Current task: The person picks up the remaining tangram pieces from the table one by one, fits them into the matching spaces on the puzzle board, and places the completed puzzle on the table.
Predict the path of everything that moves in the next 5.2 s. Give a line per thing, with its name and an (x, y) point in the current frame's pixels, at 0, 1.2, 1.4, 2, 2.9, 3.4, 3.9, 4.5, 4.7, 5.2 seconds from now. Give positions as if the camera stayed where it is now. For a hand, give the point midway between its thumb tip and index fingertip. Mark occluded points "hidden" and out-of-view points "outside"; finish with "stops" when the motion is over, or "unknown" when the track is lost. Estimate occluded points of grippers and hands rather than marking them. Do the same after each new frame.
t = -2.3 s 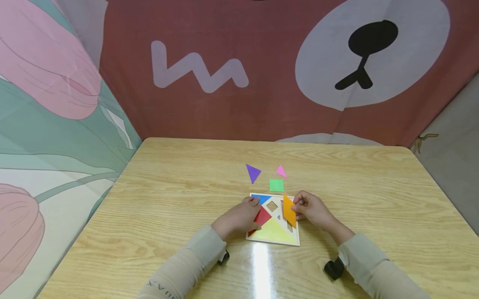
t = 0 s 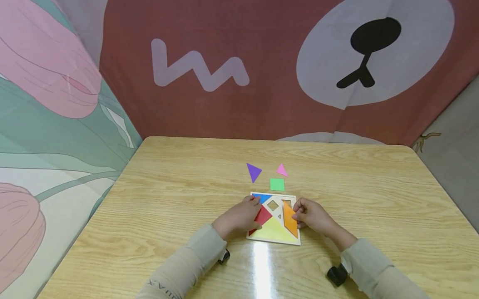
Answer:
right hand: (295, 214) (295, 218) (295, 218) (295, 219) (295, 219) (293, 220) (292, 217) (290, 212) (289, 210) (290, 205)

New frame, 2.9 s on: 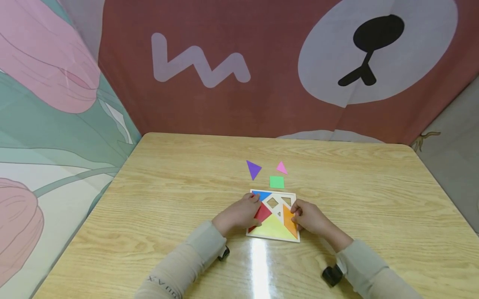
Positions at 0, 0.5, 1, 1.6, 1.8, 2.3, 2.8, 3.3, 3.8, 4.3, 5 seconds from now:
right hand: (294, 217) (292, 218) (292, 215) (290, 210) (289, 208) (290, 203) (290, 198) (290, 193) (288, 192) (287, 189) (286, 186)

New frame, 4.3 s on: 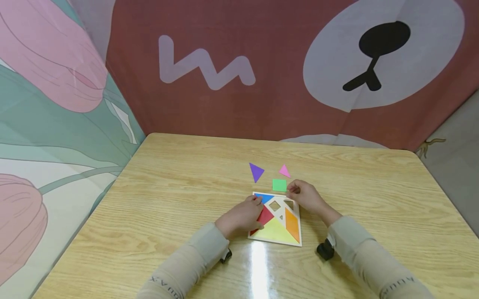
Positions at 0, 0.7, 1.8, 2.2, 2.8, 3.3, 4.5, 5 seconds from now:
right hand: (290, 192) (288, 189) (284, 186) (284, 187) (283, 187) (283, 187) (288, 180) (290, 180)

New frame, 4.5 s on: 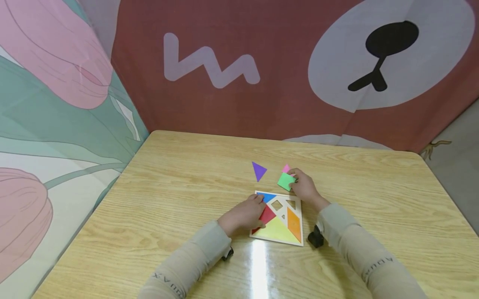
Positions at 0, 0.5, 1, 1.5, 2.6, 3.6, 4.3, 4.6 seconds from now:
green square tangram piece: (286, 181) (285, 183) (285, 186) (284, 190) (280, 195) (278, 198) stops
right hand: (291, 180) (293, 180) (292, 183) (291, 186) (288, 191) (285, 194) stops

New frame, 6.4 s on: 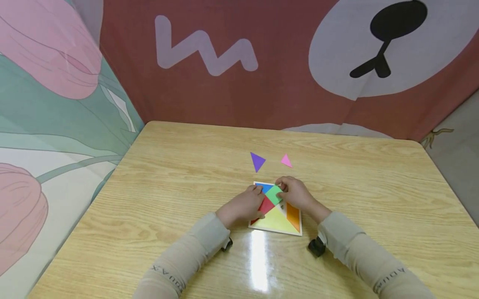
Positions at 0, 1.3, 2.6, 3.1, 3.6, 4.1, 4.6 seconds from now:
right hand: (278, 190) (278, 192) (277, 192) (277, 188) (283, 184) (286, 181) (289, 179)

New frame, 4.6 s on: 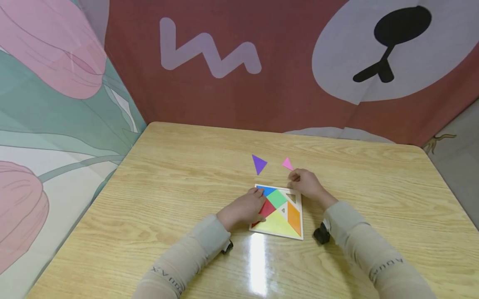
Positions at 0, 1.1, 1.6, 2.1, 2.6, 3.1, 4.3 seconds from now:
right hand: (291, 181) (292, 174) (292, 170) (291, 168) (291, 169) (290, 166) (286, 160)

